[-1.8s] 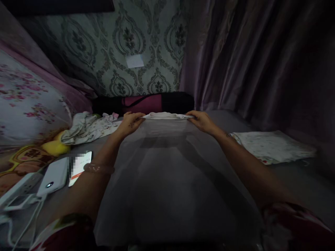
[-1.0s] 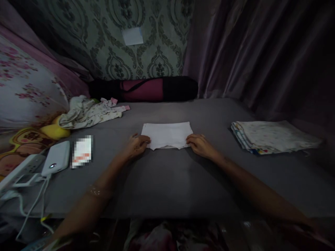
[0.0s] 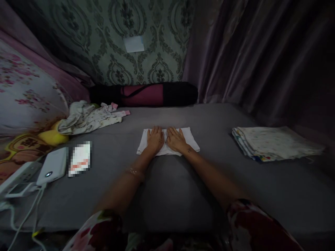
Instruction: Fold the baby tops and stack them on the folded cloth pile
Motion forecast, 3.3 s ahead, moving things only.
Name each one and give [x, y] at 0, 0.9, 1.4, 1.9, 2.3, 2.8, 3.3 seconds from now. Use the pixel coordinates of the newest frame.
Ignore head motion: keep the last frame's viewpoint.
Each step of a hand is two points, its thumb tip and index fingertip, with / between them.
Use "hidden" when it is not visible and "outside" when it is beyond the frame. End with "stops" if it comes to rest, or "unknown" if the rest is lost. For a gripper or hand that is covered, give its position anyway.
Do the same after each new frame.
left hand: [163, 134]/[162, 128] [159, 136]/[155, 132] [156, 137]/[152, 132] [151, 138]/[148, 133] [144, 136]/[143, 132] [136, 135]/[139, 131] [136, 135]/[139, 131]
right hand: [167, 138]/[167, 130] [172, 137]/[173, 131] [178, 136]/[180, 130] [184, 135]/[185, 130] [176, 136]/[176, 129] [165, 139]/[167, 132] [157, 140]/[158, 134]

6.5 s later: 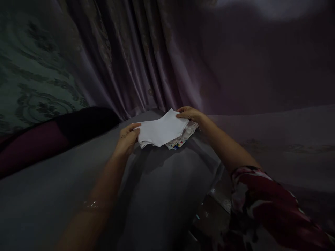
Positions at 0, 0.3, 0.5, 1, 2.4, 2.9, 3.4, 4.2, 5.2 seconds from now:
plain white baby garment: [162, 130] [180, 120] [181, 120] [177, 126] [178, 125] [177, 127] [168, 131] stops
left hand: [141, 130]/[141, 124] [161, 124]/[160, 118] [166, 125]/[163, 119] [165, 135]/[164, 130] [53, 229]/[58, 218] unknown

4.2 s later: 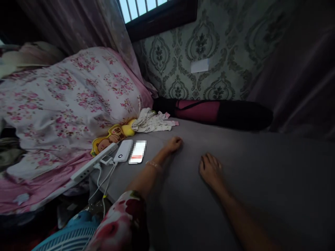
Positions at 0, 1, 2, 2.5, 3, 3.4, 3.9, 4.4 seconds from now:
cream printed long-sleeved baby top: [148, 121] [147, 119] [219, 151] [232, 164] [208, 177] [216, 176] [215, 178] [214, 172]
left hand: [180, 141]/[181, 143] [145, 114]/[144, 112] [221, 152]/[222, 146] [237, 132]/[231, 133] [251, 154]/[243, 158] [232, 162]/[230, 153] [232, 158]/[229, 152] [208, 160]/[205, 153]
right hand: [202, 161]/[202, 156] [203, 161]/[203, 156] [268, 138]/[257, 133] [318, 147]/[297, 139] [238, 161]/[232, 143] [317, 183]/[284, 177] [267, 188]/[250, 176] [263, 170]/[264, 171]

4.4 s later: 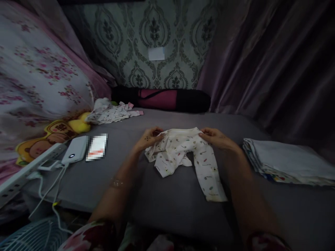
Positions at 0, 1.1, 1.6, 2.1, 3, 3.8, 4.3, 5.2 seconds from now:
cream printed long-sleeved baby top: [175, 149] [189, 107] [184, 116] [183, 116] [180, 133] [174, 165] [174, 148] [173, 145]
left hand: [165, 137]/[163, 133] [153, 88]/[154, 91] unknown
right hand: [198, 134]/[200, 136] [222, 95]/[222, 92] [219, 93]/[220, 96] [212, 100]/[212, 98] [240, 104]/[236, 100] [193, 139]/[195, 141] [188, 129]/[190, 130] [185, 125]/[185, 126]

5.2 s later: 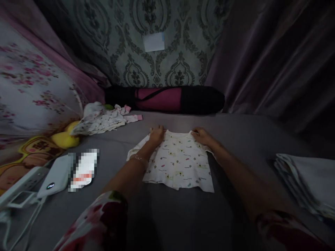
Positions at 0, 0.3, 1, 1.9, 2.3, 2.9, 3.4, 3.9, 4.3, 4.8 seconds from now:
left hand: [165, 131]/[165, 130] [179, 136]/[182, 132] [201, 145]/[200, 138] [203, 149]/[200, 139] [205, 150]/[200, 138] [132, 153]/[128, 150] [122, 143]/[126, 139] [125, 139]/[120, 141] [124, 139]/[123, 138] [131, 147]/[128, 148]
right hand: [194, 133]/[193, 133] [211, 134]/[210, 142] unknown

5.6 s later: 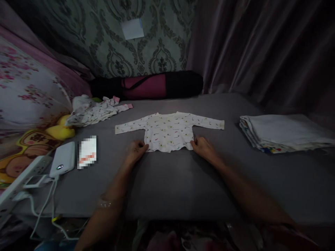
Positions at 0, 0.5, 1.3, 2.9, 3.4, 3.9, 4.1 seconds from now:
left hand: [147, 145]/[144, 148] [146, 144]/[146, 140] [170, 138]/[168, 130] [172, 142]/[169, 131] [171, 135]/[168, 131] [182, 122]/[184, 118] [188, 121]/[187, 116]
right hand: [192, 141]/[194, 144] [194, 143]/[191, 139] [171, 133]/[171, 126] unknown

